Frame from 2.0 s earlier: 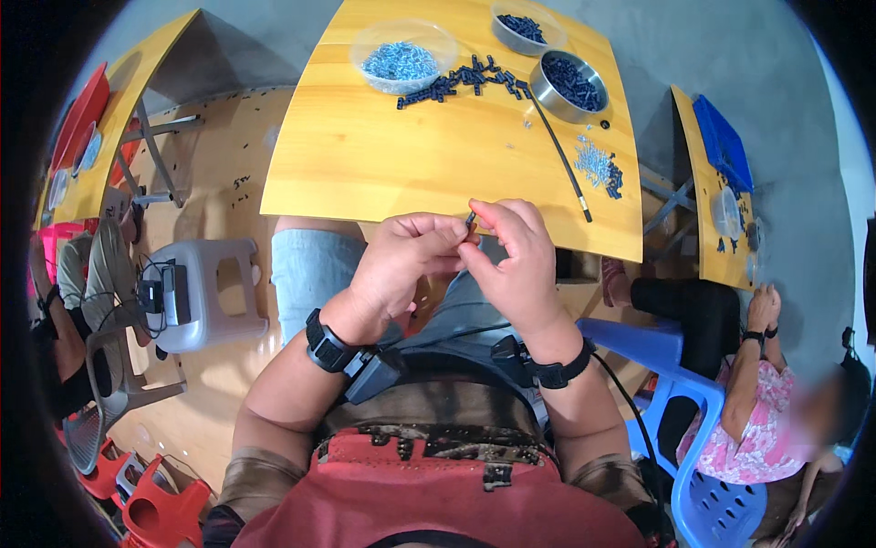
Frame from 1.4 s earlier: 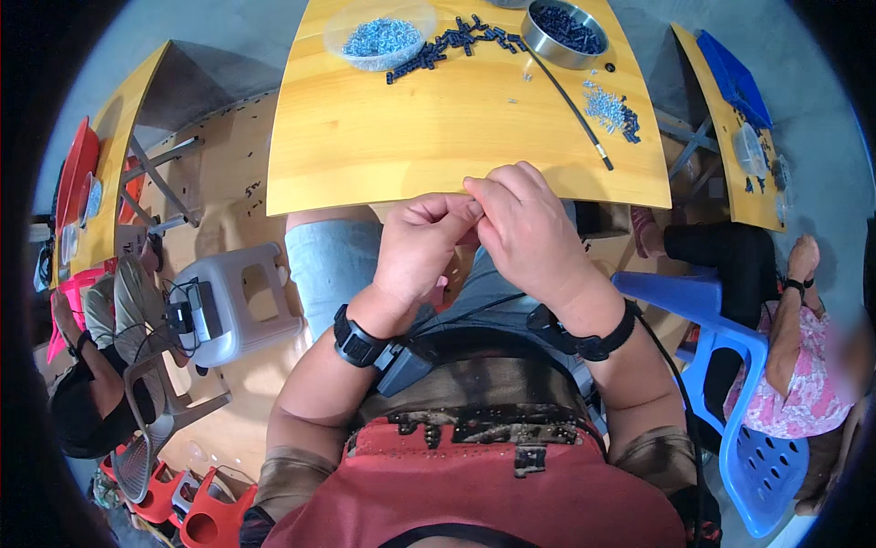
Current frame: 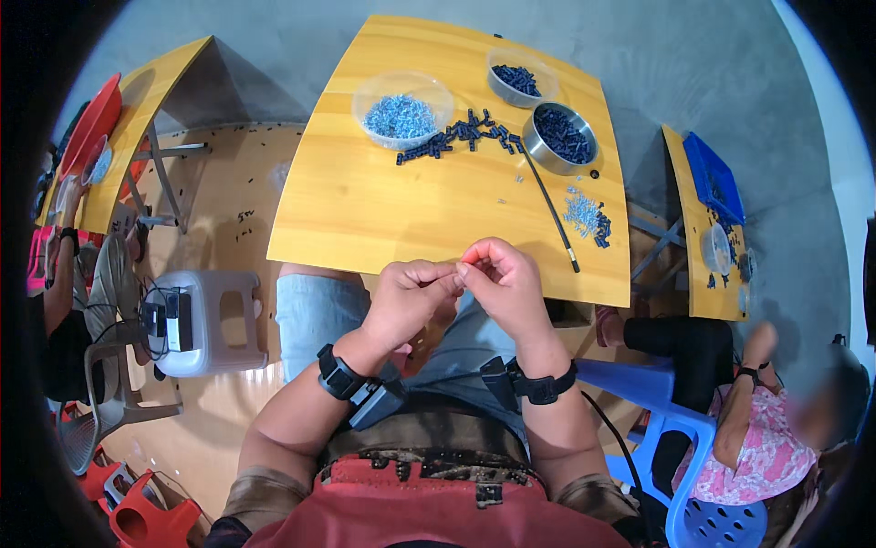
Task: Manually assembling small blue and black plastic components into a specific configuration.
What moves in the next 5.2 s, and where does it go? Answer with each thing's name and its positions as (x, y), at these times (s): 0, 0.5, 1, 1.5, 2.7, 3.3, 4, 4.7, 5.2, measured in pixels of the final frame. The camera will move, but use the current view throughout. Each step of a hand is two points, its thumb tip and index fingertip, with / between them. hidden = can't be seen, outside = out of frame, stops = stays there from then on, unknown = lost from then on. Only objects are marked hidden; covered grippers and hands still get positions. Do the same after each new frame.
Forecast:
small black plastic cap: hidden hidden (457, 266) (452, 277) (462, 294) (464, 295) (461, 293) (456, 274) (454, 278)
left hand: (456, 277)/(462, 279) (456, 277)/(462, 279) (447, 273)/(455, 272) (438, 281)/(450, 280) (448, 301)/(460, 297) (453, 304)/(462, 302) (453, 302)/(463, 302) (448, 275)/(458, 283) (447, 275)/(457, 286)
right hand: (458, 270)/(464, 268) (457, 262)/(463, 262) (477, 271)/(481, 259) (471, 284)/(479, 263) (475, 295)/(477, 273) (477, 297)/(473, 280) (471, 297)/(463, 278) (455, 296)/(454, 262) (455, 297)/(451, 266)

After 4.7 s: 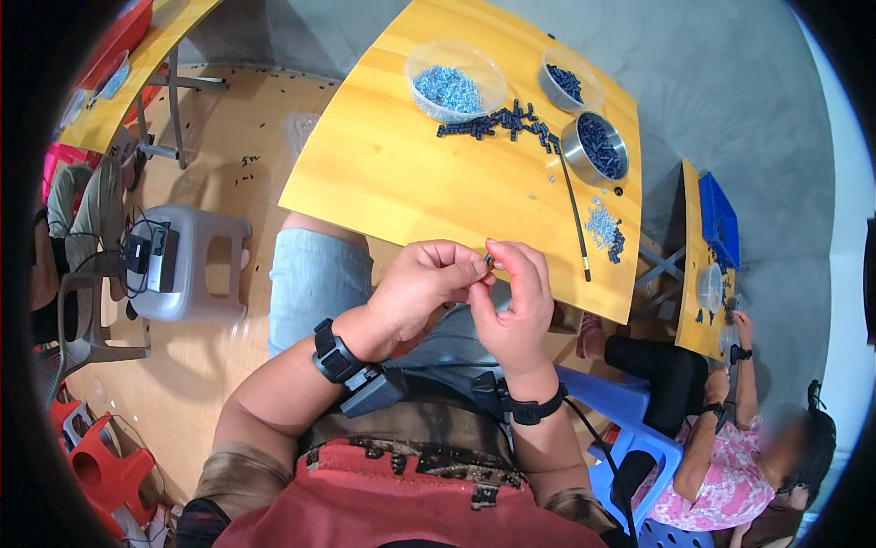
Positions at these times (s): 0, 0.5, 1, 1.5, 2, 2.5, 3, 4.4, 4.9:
left hand: (481, 260)/(487, 270) (479, 260)/(486, 273) (476, 262)/(482, 272) (477, 271)/(483, 279) (480, 279)/(481, 288) (475, 293)/(474, 305) (474, 290)/(474, 296) outside (699, 463)/(771, 446)
right hand: (482, 283)/(493, 248) (480, 284)/(488, 252) (481, 279)/(496, 241) (481, 287)/(490, 257) (481, 293)/(489, 271) (477, 309)/(482, 287) (523, 338)/(530, 326) (520, 195)/(521, 192) (517, 147)/(522, 147)

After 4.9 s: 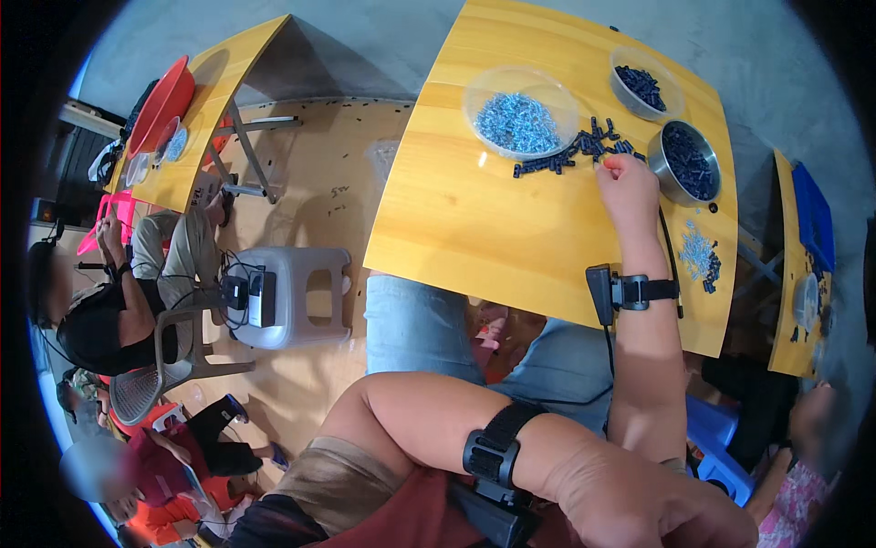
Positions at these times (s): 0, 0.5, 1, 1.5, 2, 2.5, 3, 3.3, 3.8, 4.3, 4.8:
small black plastic cap: hidden hidden (597, 249) (584, 283) (570, 297) (574, 299) (572, 297) (570, 295) (569, 281) (566, 279) (572, 289)
tiny light blue plastic insert: (620, 230) (620, 230) (620, 230) (620, 230) (620, 230) (620, 230) (620, 230) (620, 230) (620, 230) (616, 230) (594, 283)
right hand: (599, 170)/(606, 168) (602, 176)/(608, 179) (595, 259)/(601, 252) (584, 298)/(590, 280) (575, 311)/(575, 294) (583, 308)/(586, 300) (577, 311)/(581, 300) (570, 314)/(579, 297) (632, 247)/(632, 243) (620, 236)/(622, 234) (602, 286)/(608, 281)

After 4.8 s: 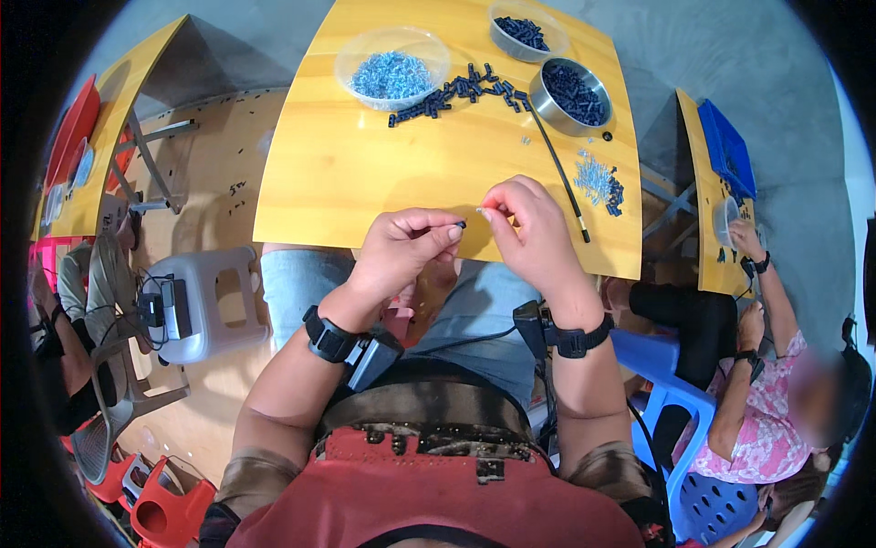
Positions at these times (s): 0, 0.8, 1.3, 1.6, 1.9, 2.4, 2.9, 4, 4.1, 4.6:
small black plastic cap: (461, 225) (469, 248) (464, 228) (466, 224) (469, 218) (479, 216) (481, 210) (424, 175) stops
tiny light blue plastic insert: (480, 211) (472, 249) (463, 226) hidden hidden hidden hidden hidden hidden hidden
left hand: (450, 234)/(455, 228) (465, 255)/(461, 247) (454, 235)/(461, 236) (453, 225)/(463, 229) (459, 222)/(467, 225) (467, 216)/(474, 219) (464, 209)/(476, 215) (415, 174)/(421, 178) (416, 176)/(422, 179) (409, 177)/(413, 178)
right hand: (491, 214)/(496, 209) (486, 258)/(489, 251) (468, 244)/(472, 225) (466, 243)/(473, 216) (474, 236)/(480, 211) (480, 231)/(485, 211) (484, 228)/(493, 207) (543, 110)/(559, 78) (542, 110)/(558, 80) (540, 107)/(547, 84)

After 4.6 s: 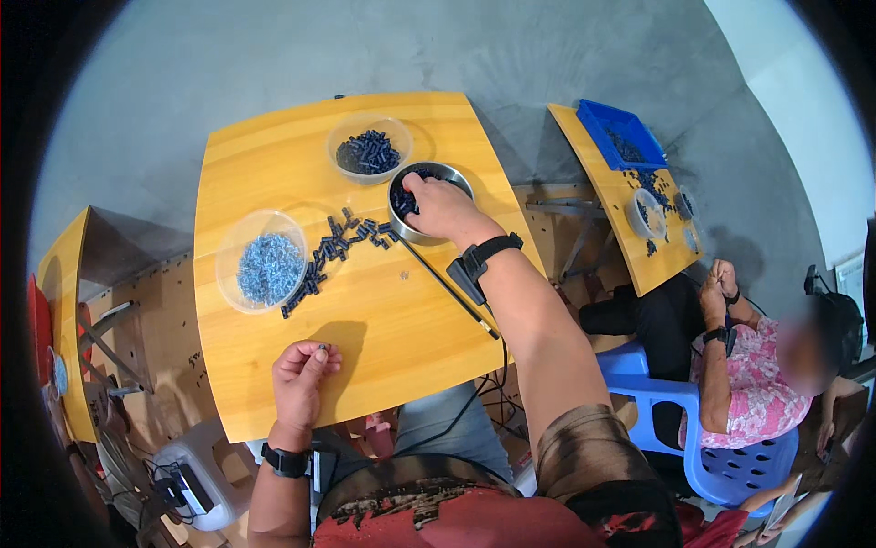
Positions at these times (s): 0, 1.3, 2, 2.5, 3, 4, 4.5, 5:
small black plastic cap: (326, 348) (325, 348) (325, 325) (332, 272) stops
handful of black plastic tubes: hidden (432, 194) (385, 254) (354, 279) (358, 282) (365, 286) stops
left hand: (318, 354)/(322, 352) (319, 356)/(322, 352) (323, 336)/(327, 331) (334, 281)/(336, 275) (339, 280)/(339, 275) (339, 277)/(338, 274) (335, 277)/(335, 272) (332, 280)/(336, 279)
right hand: (410, 219)/(409, 190) (419, 192)/(414, 189) (366, 251)/(363, 249) (356, 284)/(350, 277) (349, 285)/(352, 280) (372, 267)/(362, 254) (391, 370)/(398, 308) (374, 346)/(377, 281)

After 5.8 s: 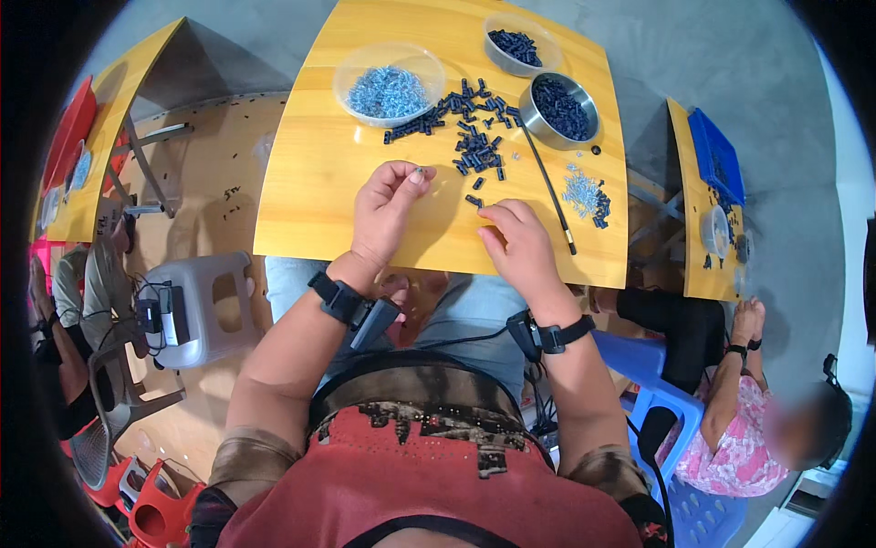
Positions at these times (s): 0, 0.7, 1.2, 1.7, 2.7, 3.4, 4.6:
small black plastic cap: (420, 171) (427, 174) (437, 182) (434, 179) (434, 179) (432, 180) hidden
black plastic tube: (474, 201) (474, 201) (474, 201) (474, 201) (462, 171) (489, 174) (493, 194)
left hand: (415, 177)/(420, 177) (422, 182)/(426, 181) (430, 195)/(432, 187) stops
right hand: (485, 237)/(488, 217) (503, 214)/(502, 203) (497, 220)/(497, 209) (504, 210)/(505, 202) (488, 192)/(496, 188) (505, 191)/(509, 189) (512, 206)/(507, 196)

